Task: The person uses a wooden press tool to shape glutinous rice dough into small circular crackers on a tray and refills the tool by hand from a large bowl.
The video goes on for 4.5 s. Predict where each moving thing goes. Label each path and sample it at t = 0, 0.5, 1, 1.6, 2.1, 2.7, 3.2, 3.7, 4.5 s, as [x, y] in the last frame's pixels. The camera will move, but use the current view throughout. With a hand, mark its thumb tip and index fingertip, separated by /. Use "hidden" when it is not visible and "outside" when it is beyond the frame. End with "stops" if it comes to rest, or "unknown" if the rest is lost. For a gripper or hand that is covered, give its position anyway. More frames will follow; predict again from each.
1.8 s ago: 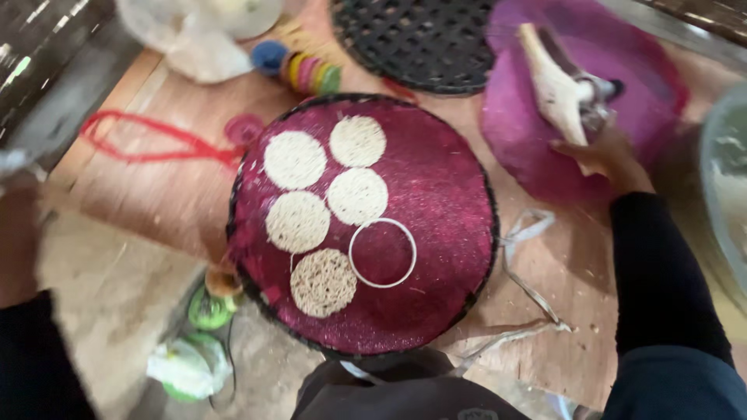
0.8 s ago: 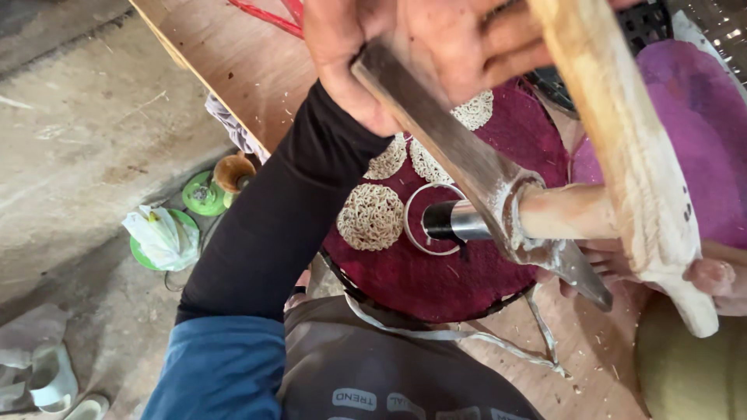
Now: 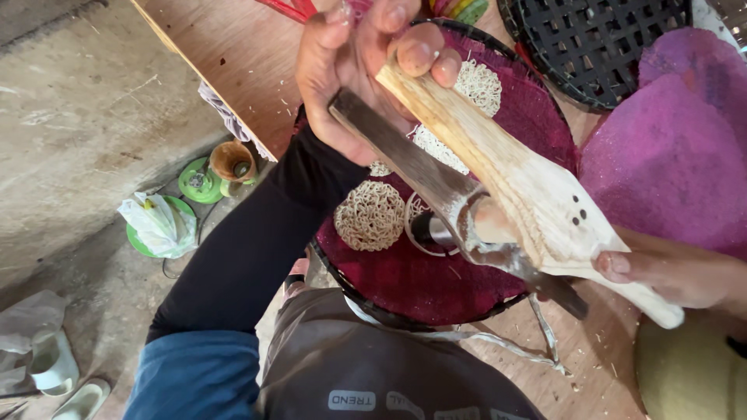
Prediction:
light wooden press plunger: [543, 210] [560, 194] [502, 186] [505, 176] [598, 169] [541, 126] [536, 132] [527, 150] [582, 251]
dark wooden press holder with metal barrel: [469, 222] [490, 205] [446, 203] [457, 182] [505, 160] [459, 139] [459, 138] [457, 145] [502, 247]
white ring mold: [435, 222] [435, 222] [435, 222] [435, 222] [435, 222] [454, 221] [486, 276] [439, 280] [429, 260]
left hand: [350, 20]/[385, 30] [371, 15]/[395, 45] [334, 91]/[324, 15] outside/[385, 23] [516, 203]/[510, 149] [520, 194]/[522, 147] [526, 201]/[525, 147] [510, 206]/[520, 170] [422, 74]/[478, 112]
right hand: [597, 261]/[573, 244] [614, 242]/[605, 248] [560, 247]/[558, 259] [554, 232]/[553, 239] [632, 253]/[563, 226] [452, 256]/[470, 199] [475, 317]/[523, 245] [405, 312]/[490, 264] [602, 364]/[553, 322]

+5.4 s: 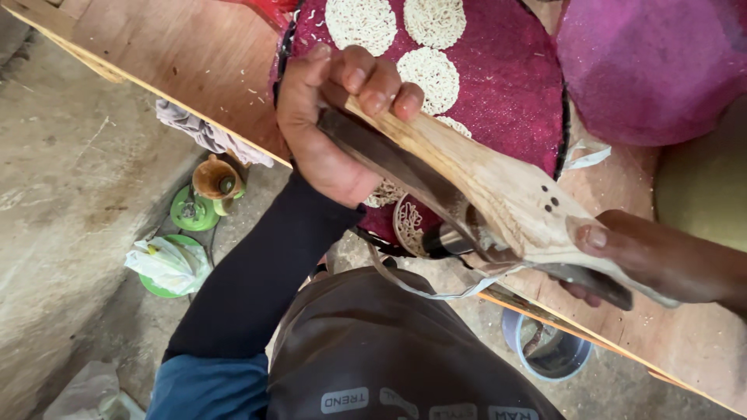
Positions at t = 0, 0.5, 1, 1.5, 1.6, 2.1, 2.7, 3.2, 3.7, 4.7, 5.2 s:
light wooden press plunger: [519, 204] [491, 190] [486, 191] [512, 183] [527, 200] [419, 129] [390, 115] [374, 119] [718, 319] hidden outside
dark wooden press holder with metal barrel: [473, 231] [437, 198] [437, 205] [458, 191] [465, 198] [312, 120] [303, 119] [271, 125] [573, 278] outside outside
white ring mold: [427, 225] [427, 225] [427, 225] [427, 225] [427, 225] [427, 225] [441, 226] [502, 193] hidden outside hidden
left hand: [315, 46]/[342, 100] [282, 31]/[307, 93] [285, 51]/[308, 104] [270, 15]/[350, 2] [325, 60]/[434, 0] [454, 183]/[449, 131] [425, 165]/[417, 128] [409, 168]/[412, 144] [617, 249]/[669, 235] outside outside
right hand: [578, 229]/[576, 280] [540, 221]/[570, 256] [536, 226]/[576, 262] [551, 217]/[551, 234] [573, 236]/[552, 235] [465, 259]/[494, 182] [424, 260]/[481, 191] [476, 221]/[549, 165] outside unknown

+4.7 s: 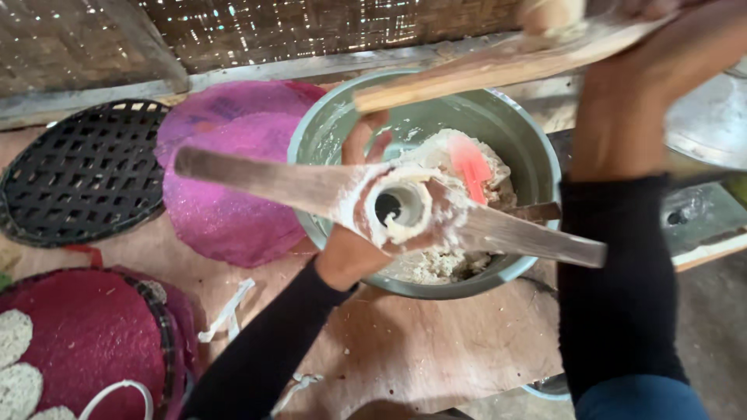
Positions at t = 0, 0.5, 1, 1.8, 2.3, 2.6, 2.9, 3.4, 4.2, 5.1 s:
light wooden press plunger: hidden [394, 92] [372, 116] [361, 134] [315, 123] [300, 134] [304, 130] [297, 127] [293, 132] [292, 131]
dark wooden press holder with metal barrel: [397, 208] [377, 162] [399, 167] [389, 172] [344, 158] [333, 176] [340, 170] [333, 161] [322, 168] [316, 163]
wooden-handled knife: [502, 216] [502, 216] [502, 216] [502, 216] [491, 234] [502, 146] [459, 130] [470, 173] [444, 181] [437, 242]
left hand: [450, 230]/[424, 162] [350, 133]/[397, 121] [348, 129]/[390, 129] [401, 169]/[371, 143] [352, 153]/[358, 139] [357, 153]/[342, 135] [344, 149]/[325, 131] [337, 148]/[311, 129] [357, 164]/[326, 135] [351, 162]/[327, 138]

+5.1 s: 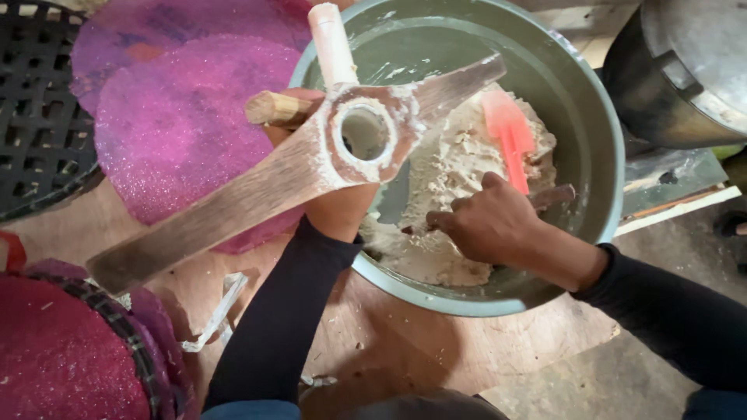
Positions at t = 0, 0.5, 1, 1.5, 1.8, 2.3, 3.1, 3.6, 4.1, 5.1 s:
light wooden press plunger: [329, 82] [384, 94] [442, 106] [401, 95] [381, 77] [361, 371] outside [103, 418] outside [102, 379]
dark wooden press holder with metal barrel: [364, 133] [431, 155] [481, 181] [461, 145] [453, 111] outside outside outside outside outside
wooden-handled knife: [479, 216] [588, 233] [621, 218] [589, 195] [549, 216] [560, 208] hidden hidden hidden hidden
left hand: [414, 133]/[382, 95] [451, 136]/[396, 122] [479, 174]/[474, 158] [477, 157]/[442, 121] [453, 109]/[415, 74] [187, 373]/[130, 293] outside outside unknown
right hand: [453, 215]/[435, 216] [625, 255]/[608, 228] [568, 213]/[551, 191] [602, 219]/[609, 208] [557, 237]/[554, 211] [507, 199]/[522, 199] outside outside/[108, 354] [252, 243]/[255, 272] [228, 263]/[282, 268]

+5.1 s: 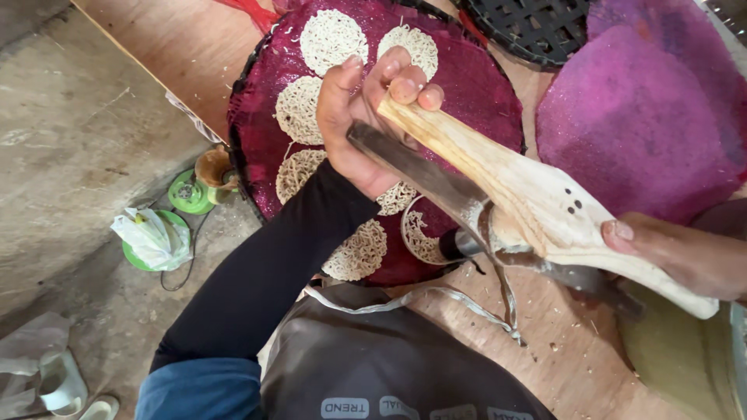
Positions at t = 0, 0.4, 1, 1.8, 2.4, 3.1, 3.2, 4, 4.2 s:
light wooden press plunger: [543, 210] [513, 195] [501, 200] [498, 175] [473, 152] [586, 142] [567, 131] [517, 145] [530, 145]
dark wooden press holder with metal barrel: [484, 228] [465, 208] [453, 214] [385, 157] [361, 141] [490, 146] [493, 143] [475, 168] [491, 171]
left hand: [350, 60]/[379, 88] [340, 42]/[365, 57] [331, 56]/[356, 73] [488, 208]/[491, 142] [465, 188]/[463, 136] [467, 168]/[494, 74] [413, 73]/[449, 28] outside outside/[385, 2]
right hand: [606, 228]/[591, 263] [574, 233]/[569, 253] [559, 233]/[554, 258] [568, 216]/[519, 203] [460, 245]/[463, 198] [628, 242]/[574, 211] [625, 224]/[576, 212] [563, 164]/[550, 211] [576, 163]/[583, 218]

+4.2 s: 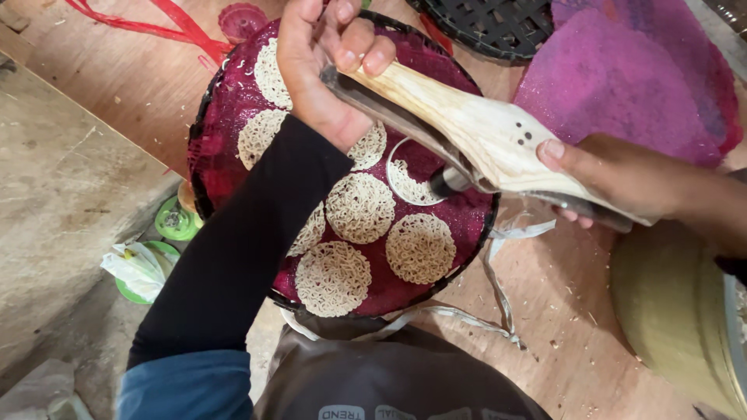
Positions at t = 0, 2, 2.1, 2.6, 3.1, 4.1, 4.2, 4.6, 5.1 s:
light wooden press plunger: [496, 140] outside outside outside outside outside outside outside outside
dark wooden press holder with metal barrel: [461, 169] outside outside outside outside outside outside outside outside
left hand: outside/[328, 11] outside outside outside outside outside outside outside outside
right hand: [545, 151]/[559, 203] outside outside outside outside outside outside outside outside

